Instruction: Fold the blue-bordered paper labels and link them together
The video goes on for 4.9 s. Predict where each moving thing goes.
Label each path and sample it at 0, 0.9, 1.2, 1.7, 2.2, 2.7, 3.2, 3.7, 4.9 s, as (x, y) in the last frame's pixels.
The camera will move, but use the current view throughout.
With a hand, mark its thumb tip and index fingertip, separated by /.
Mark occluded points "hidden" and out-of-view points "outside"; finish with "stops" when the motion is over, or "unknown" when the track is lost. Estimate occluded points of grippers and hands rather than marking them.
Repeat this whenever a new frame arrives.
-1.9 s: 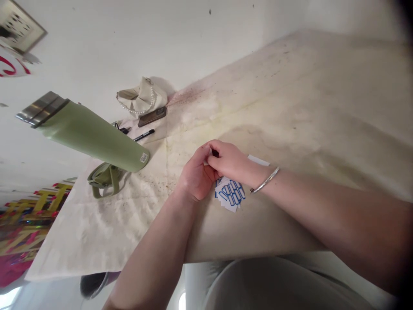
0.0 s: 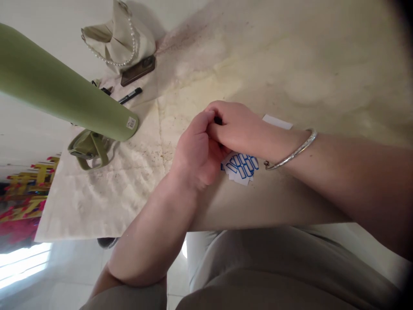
left hand: (217, 115)/(227, 106) (214, 115)/(224, 106) (210, 117)/(213, 116) (211, 118)/(219, 120) (213, 103)/(222, 116) (216, 97)/(227, 111) (217, 102)/(228, 113) (216, 107)/(226, 114) (214, 115)/(217, 122)
right hand: (208, 125)/(206, 126) (207, 128)/(208, 132) (207, 133)/(206, 138) (209, 134)/(211, 138) (212, 119)/(214, 122) (210, 108)/(213, 117) (213, 108)/(215, 116) (213, 109)/(217, 118) (213, 117)/(216, 128)

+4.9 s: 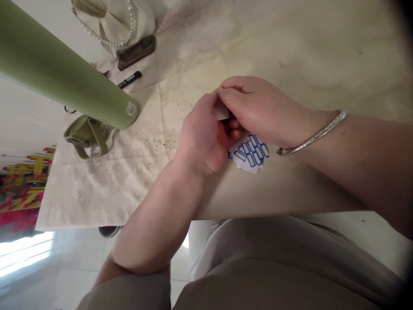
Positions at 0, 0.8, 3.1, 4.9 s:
left hand: (224, 96)/(228, 103) (220, 106)/(221, 112) unknown

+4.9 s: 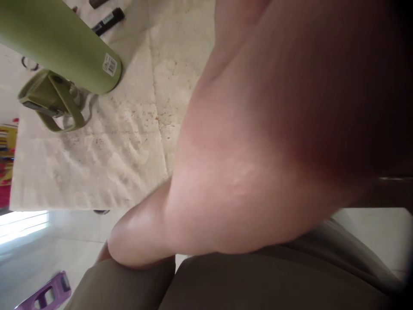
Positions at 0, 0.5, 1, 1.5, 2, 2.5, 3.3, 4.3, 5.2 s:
small folded white paper label: hidden hidden (248, 58) (241, 48) (239, 25) (239, 24) (252, 18) (258, 17) (258, 18)

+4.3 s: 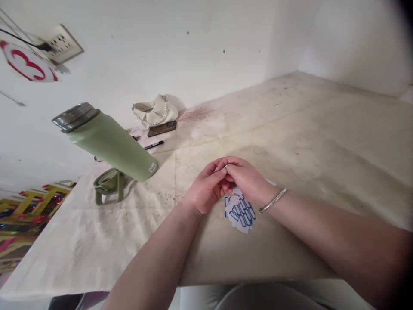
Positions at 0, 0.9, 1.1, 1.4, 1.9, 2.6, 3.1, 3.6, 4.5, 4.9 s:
small folded white paper label: (225, 169) (225, 169) (225, 169) (225, 169) (225, 171) (224, 173) (224, 175) (223, 178) (221, 183) (220, 184)
left hand: (229, 169)/(232, 162) (229, 170)/(232, 164) (229, 171)/(232, 164) (228, 171)/(231, 164) (229, 173)/(231, 166) (228, 178)/(229, 170) (228, 180)/(230, 172) (230, 183)/(230, 178) (227, 172)/(231, 174) (227, 172)/(232, 173)
right hand: (224, 174)/(219, 171) (225, 176)/(220, 172) (225, 176)/(219, 172) (225, 176)/(218, 173) (225, 178)/(220, 175) (224, 180)/(219, 178) (223, 182)/(218, 181) (219, 185)/(217, 186) (219, 178)/(217, 179) (220, 179)/(217, 180)

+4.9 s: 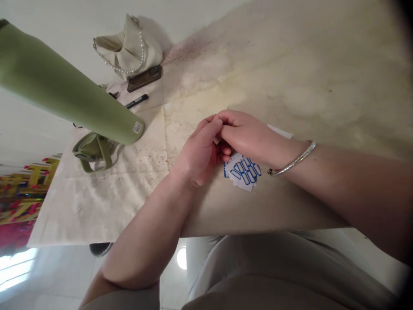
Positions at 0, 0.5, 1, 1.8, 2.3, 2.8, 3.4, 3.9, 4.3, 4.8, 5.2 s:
small folded white paper label: (217, 138) hidden hidden hidden hidden (215, 126) hidden hidden hidden hidden hidden
left hand: (227, 121)/(234, 122) (228, 123)/(231, 124) (228, 134)/(230, 132) (229, 118)/(230, 117) (222, 115)/(227, 113) (214, 113)/(222, 111) (219, 115)/(220, 110) (219, 116)/(220, 111) (218, 117)/(220, 113) (219, 117)/(221, 115) (219, 117)/(222, 116)
right hand: (216, 133)/(212, 134) (217, 136)/(212, 136) (214, 142)/(213, 143) (220, 132)/(218, 133) (220, 123)/(212, 128) (219, 123)/(206, 123) (217, 122)/(202, 122) (217, 124)/(203, 124) (217, 126)/(200, 125) (219, 130)/(204, 129) (219, 130)/(207, 132)

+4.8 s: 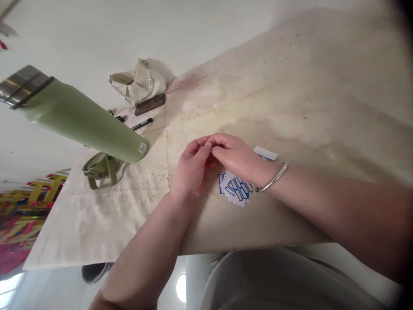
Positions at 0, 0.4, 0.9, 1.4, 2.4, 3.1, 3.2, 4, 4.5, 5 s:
left hand: (213, 142)/(215, 140) (214, 143)/(216, 141) (214, 143)/(216, 141) (214, 144)/(216, 142) (215, 146)/(218, 145) (216, 146)/(217, 145) (216, 147)/(217, 145) (219, 151)/(219, 147) (219, 154)/(219, 149) (218, 154)/(222, 151)
right hand: (214, 152)/(201, 152) (214, 152)/(204, 154) (214, 151)/(204, 155) (215, 152)/(205, 155) (211, 155)/(206, 157) (212, 156)/(205, 157) (212, 156)/(207, 157) (212, 158)/(207, 159) (211, 158)/(208, 160) (210, 159)/(209, 162)

